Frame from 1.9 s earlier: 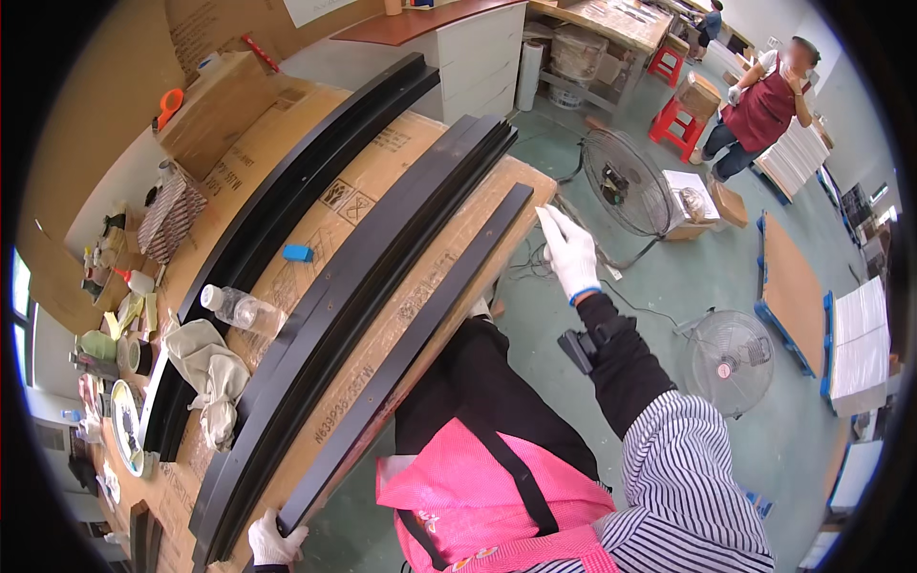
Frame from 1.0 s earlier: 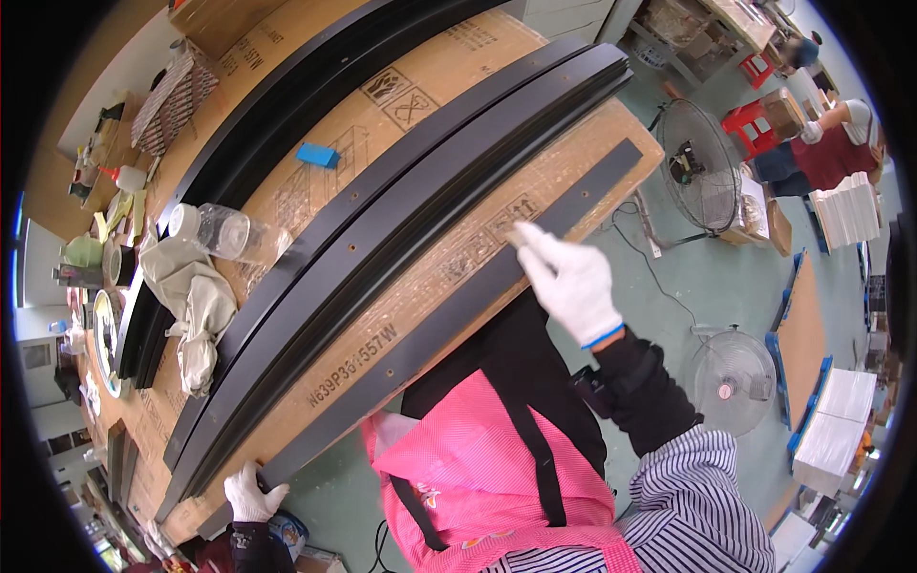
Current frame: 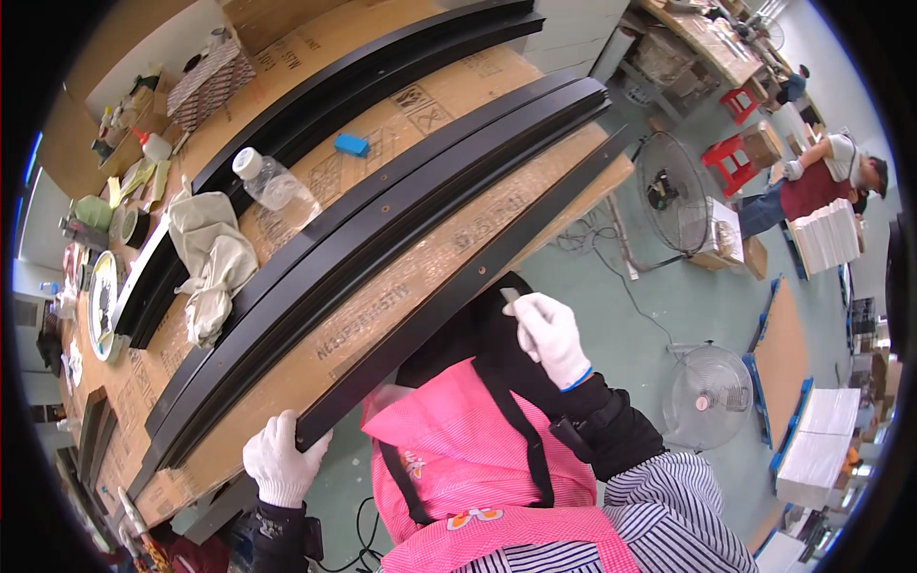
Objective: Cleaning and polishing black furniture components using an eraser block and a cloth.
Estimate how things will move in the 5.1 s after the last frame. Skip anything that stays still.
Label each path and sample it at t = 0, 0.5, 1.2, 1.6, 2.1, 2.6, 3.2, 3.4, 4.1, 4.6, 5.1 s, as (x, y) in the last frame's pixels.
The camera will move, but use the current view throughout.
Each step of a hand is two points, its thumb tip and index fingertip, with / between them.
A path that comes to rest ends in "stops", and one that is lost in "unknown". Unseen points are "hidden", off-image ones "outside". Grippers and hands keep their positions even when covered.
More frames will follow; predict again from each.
long flat black strip: (466, 284) (480, 308) (491, 316) (481, 337) (462, 331) (447, 282) (448, 298) stops
small scraper blade with black handle: (512, 298) (532, 273) (460, 361) (496, 314) (466, 325) (466, 273) (450, 300) (439, 314) (446, 309) stops
left hand: (326, 438)/(296, 420) (386, 439)/(356, 406) (423, 439)/(391, 403) (428, 437)/(394, 396) (418, 416)/(386, 378) (391, 348)/(374, 313) (393, 362)/(377, 322) (395, 365)/(378, 326) stops
right hand: (518, 303)/(507, 315) (538, 286)/(532, 263) (484, 358)/(479, 331) (503, 325)/(500, 300) (479, 337)/(472, 310) (471, 281)/(468, 261) (455, 316)/(443, 293) (452, 322)/(438, 300) (456, 320)/(444, 295) stops

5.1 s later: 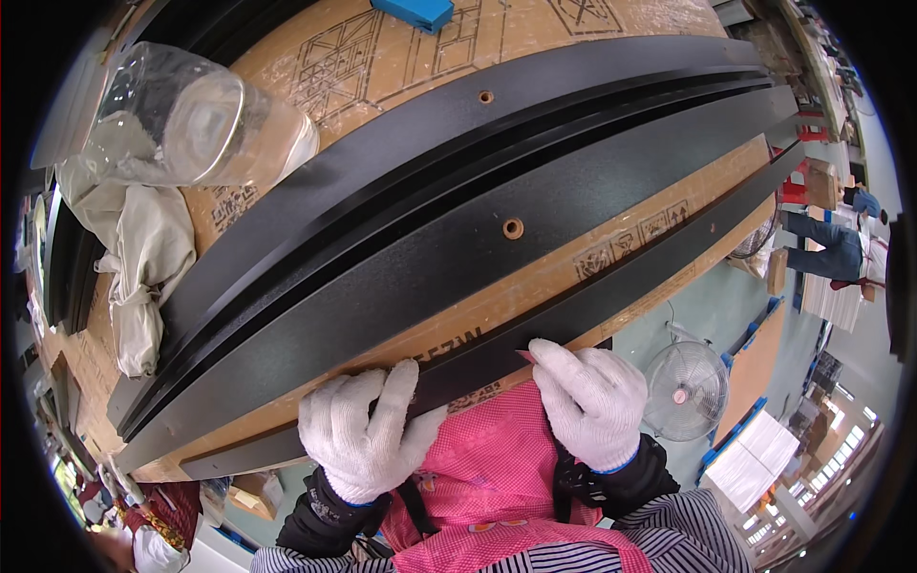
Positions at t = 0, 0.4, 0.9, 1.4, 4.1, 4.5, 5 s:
small scraper blade with black handle: (526, 355) (528, 357) (528, 356) (524, 356) (590, 313) (551, 336) (559, 331)
left hand: (434, 407)/(411, 367) (420, 408)/(408, 369) (421, 407)/(408, 369) (421, 407)/(405, 370) (534, 478)/(506, 480) (388, 404)/(370, 397) (383, 404)/(370, 396)
right hand: (538, 371)/(532, 340) (543, 372)/(533, 342) (541, 369)/(534, 341) (536, 368)/(530, 337) (619, 305)/(617, 270) (565, 343)/(560, 319) (568, 342)/(562, 319)

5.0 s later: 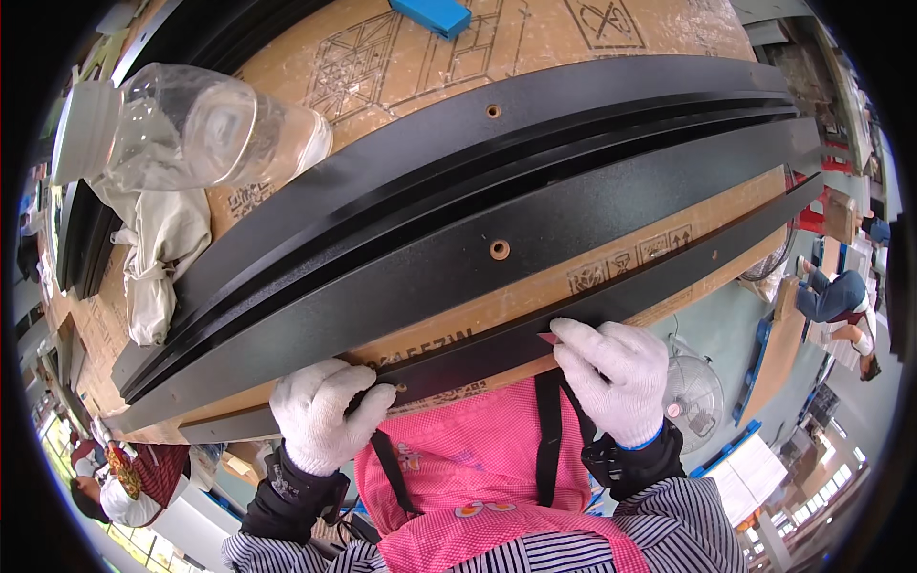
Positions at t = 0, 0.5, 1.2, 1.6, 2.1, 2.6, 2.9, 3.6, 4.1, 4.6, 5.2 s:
long flat black strip: (527, 335) (523, 338) (523, 338) (543, 331) (571, 318) (571, 318) (571, 318) (571, 318) (366, 395) (503, 313) (510, 298)
small scraper blade with black handle: (549, 338) (540, 343) (526, 357) (679, 296) (721, 366) (701, 372) (698, 407) (624, 409) (621, 391) (604, 392) (544, 300)
left hand: (376, 389)/(364, 381) (377, 388)/(363, 379) (385, 390)/(366, 378) (430, 393)/(411, 350) (653, 370)/(661, 340) (669, 305)/(701, 236) (679, 291)/(707, 231) (250, 414)/(200, 402) (218, 432)/(182, 431) (290, 420)/(256, 419) (306, 416)/(274, 400)
right hand: (557, 350)/(552, 327) (549, 358)/(543, 336) (542, 365)/(532, 346) (672, 311)/(667, 279) (753, 332)/(747, 301) (734, 343)/(722, 312) (729, 384)/(718, 349) (640, 385)/(629, 352) (640, 372)/(631, 336) (617, 374)/(612, 340) (544, 314)/(556, 283)

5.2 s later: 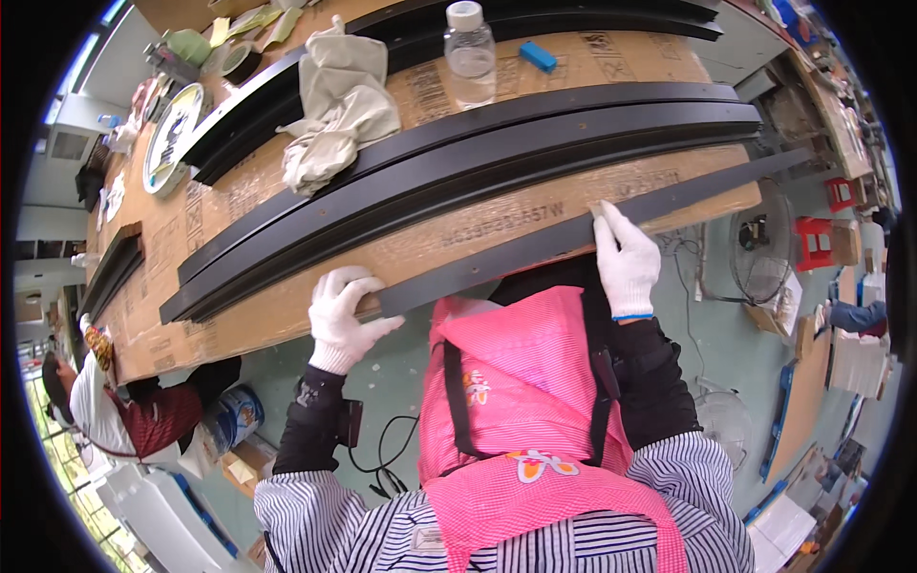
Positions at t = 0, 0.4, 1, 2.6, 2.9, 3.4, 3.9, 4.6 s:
long flat black strip: (573, 233) (581, 231) (589, 229) (627, 244) (643, 246) (643, 261) (577, 237) (600, 277)
small scraper blade with black handle: (598, 213) hidden hidden (689, 269) (546, 360) (658, 222) hidden hidden
left hand: (394, 320)/(377, 287) (396, 317)/(378, 287) (398, 311)/(384, 284) (449, 360)/(454, 343) (492, 319)/(517, 374) (334, 401)/(360, 413) (369, 345)/(354, 339) (399, 393)/(393, 349)
right hand: (599, 220)/(604, 204) (425, 302)/(420, 286) (406, 309)/(396, 289) (692, 279)/(685, 260) (569, 368)/(568, 339) (660, 232)/(661, 221) (713, 185)/(713, 184) (558, 313)/(562, 297)

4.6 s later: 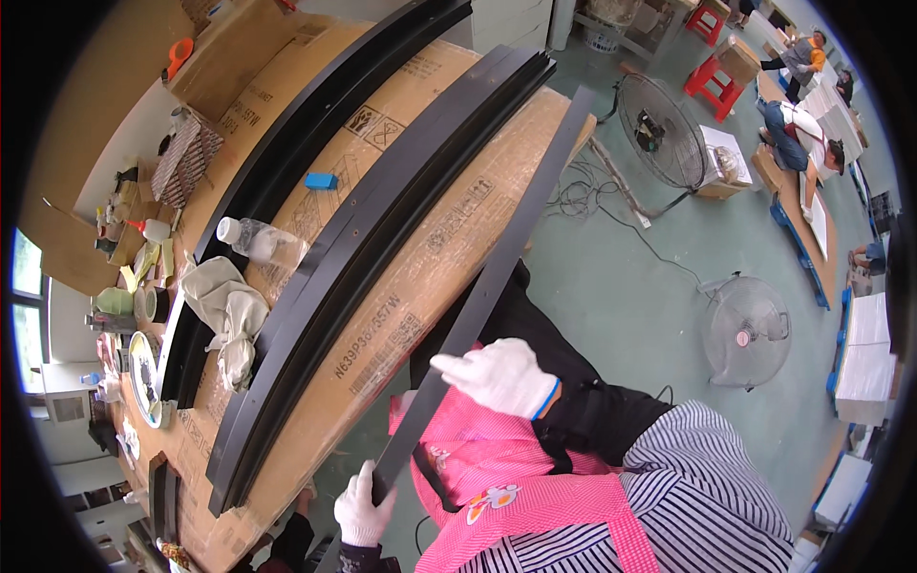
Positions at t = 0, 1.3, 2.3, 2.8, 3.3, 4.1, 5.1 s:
long flat black strip: (470, 322) (458, 318) (359, 382) (361, 403) (391, 403) (395, 409) (389, 410)
small scraper blade with black handle: hidden (537, 284) (498, 173) stops
blue eraser block: (321, 180) (321, 180) (321, 180) (322, 184) (505, 168) (519, 258) (540, 254)
left hand: (396, 490)/(370, 462) (352, 516)/(334, 498) (328, 458)/(296, 435) (332, 456)/(305, 442) (330, 475)/(304, 462) (327, 475)/(297, 471) (322, 475)/(294, 471)
right hand: (450, 376)/(445, 361) (538, 253)/(522, 260) (496, 144)/(504, 143) (332, 185)/(339, 174) (513, 183)/(497, 166) (518, 257)/(518, 248) (538, 256)/(541, 251)

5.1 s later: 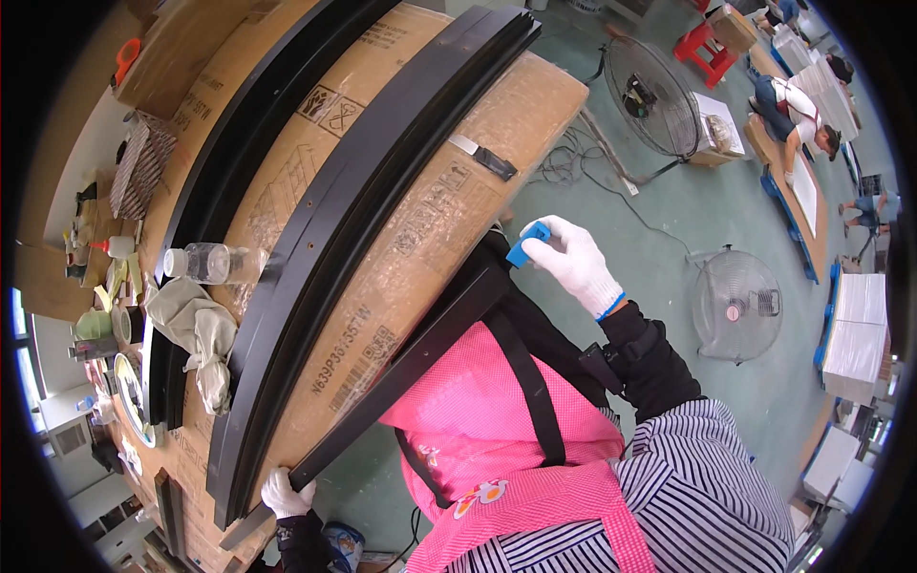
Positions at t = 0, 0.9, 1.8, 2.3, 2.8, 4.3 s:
long flat black strip: (375, 403) (369, 401) (365, 398) (363, 407) (380, 384) (469, 333)
blue eraser block: (527, 244) (529, 280) (465, 336) (505, 294) (546, 298) (478, 372)
left hand: (316, 476)/(288, 475) (316, 477)/(285, 473) (315, 474)/(285, 467) (316, 475)/(290, 472) (363, 443)/(332, 440) (403, 461)/(435, 493)
right hand: (525, 247)/(528, 239) (527, 286)/(531, 266) (465, 341)/(470, 312) (502, 301)/(511, 277) (551, 300)/(545, 274) (487, 380)/(462, 362)

